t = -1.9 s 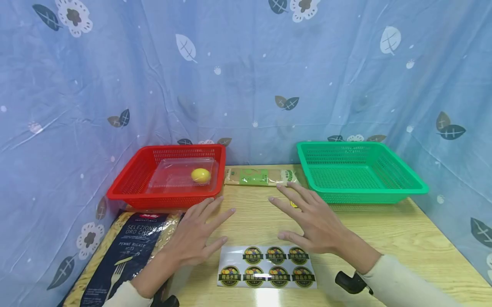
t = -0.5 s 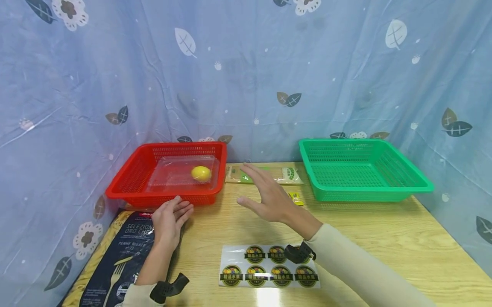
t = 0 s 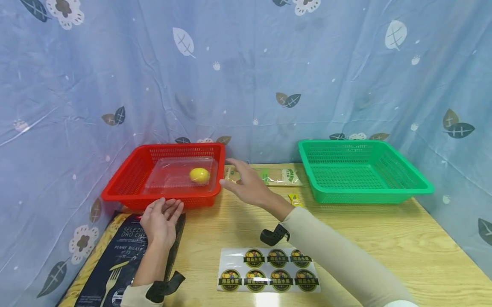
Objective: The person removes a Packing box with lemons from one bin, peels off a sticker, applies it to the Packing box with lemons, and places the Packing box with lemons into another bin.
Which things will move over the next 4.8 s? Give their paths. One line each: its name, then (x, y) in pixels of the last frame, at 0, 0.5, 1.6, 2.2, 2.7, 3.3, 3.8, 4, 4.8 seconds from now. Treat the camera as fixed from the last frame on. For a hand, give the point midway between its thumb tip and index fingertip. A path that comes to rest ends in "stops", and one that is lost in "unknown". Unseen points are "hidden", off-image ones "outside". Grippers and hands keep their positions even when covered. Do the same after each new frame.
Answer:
clear plastic box with a lemon: (181, 173) (181, 173) (177, 174) (169, 176) (168, 171) (180, 155) (212, 153) (227, 156) (259, 176)
right hand: (223, 170) (212, 161) (199, 172) (194, 169) (203, 157) (219, 142) (252, 141) (267, 144) (298, 168)

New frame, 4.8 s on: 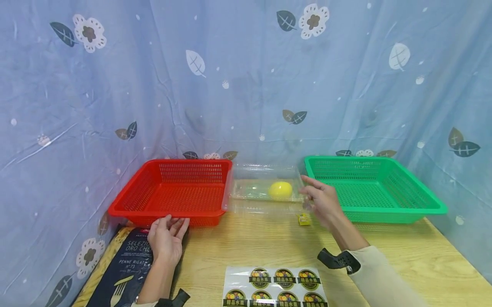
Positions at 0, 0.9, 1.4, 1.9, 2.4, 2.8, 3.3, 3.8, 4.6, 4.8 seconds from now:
clear plastic box with a lemon: (265, 189) (268, 209) (270, 212) stops
left hand: (167, 215) (168, 217) (168, 217) (167, 217) (176, 219) (195, 226) (243, 266) (240, 283) stops
right hand: (304, 182) (306, 203) (304, 207) (305, 208) (307, 210) (313, 208) (301, 218) (263, 254) (257, 282) (257, 282)

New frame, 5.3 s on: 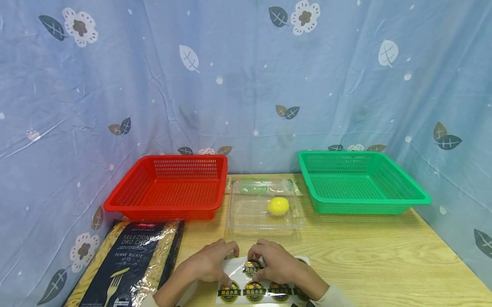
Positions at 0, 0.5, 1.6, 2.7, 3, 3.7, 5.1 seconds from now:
round black and gold sticker: (252, 269) (252, 268) (251, 262) (256, 231) (258, 221) (263, 199) (263, 198)
left hand: (235, 275) (234, 276) (234, 274) (250, 237) (251, 226) (258, 204) (257, 198)
right hand: (251, 273) (252, 274) (255, 265) (259, 230) (261, 219) (269, 196) (270, 197)

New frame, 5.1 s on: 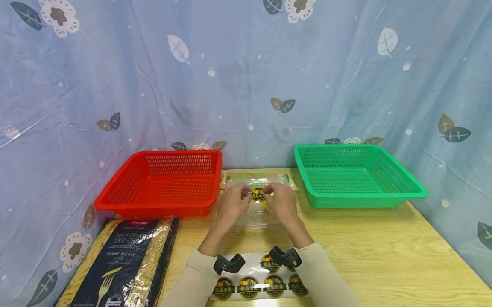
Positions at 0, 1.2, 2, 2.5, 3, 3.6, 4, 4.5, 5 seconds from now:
clear plastic box with a lemon: (258, 201) (258, 201) (258, 201) (258, 201) (258, 201) (265, 202) (266, 203) (270, 204) (269, 190)
round black and gold sticker: (258, 194) (256, 197) (260, 196) (260, 196) (260, 196) (262, 195) (263, 196) (267, 196) (266, 182)
left hand: (252, 194) (252, 199) (246, 194) (233, 194) (228, 213) (233, 215) (233, 209) (234, 203) (232, 192)
right hand: (265, 194) (260, 200) (281, 179) (327, 172) (373, 179) (390, 197) (395, 199) (397, 206) (395, 205)

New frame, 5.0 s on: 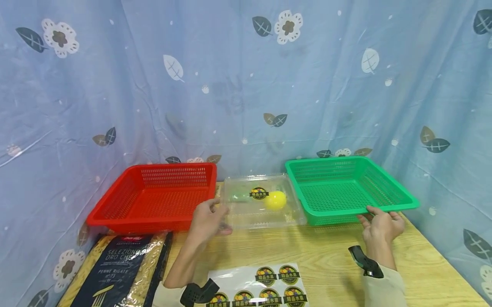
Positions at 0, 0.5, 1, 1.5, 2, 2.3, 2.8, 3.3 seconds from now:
clear plastic box with a lemon: (261, 201) (260, 186) (285, 176) (308, 172) (330, 173) (340, 178) (333, 186) (332, 188)
round black and gold sticker: (259, 193) (258, 178) (280, 167) (304, 162) (326, 163) (337, 168) (336, 181) (334, 183)
left hand: (226, 203) (224, 190) (247, 178) (272, 172) (296, 173) (305, 176) (313, 181) (314, 184)

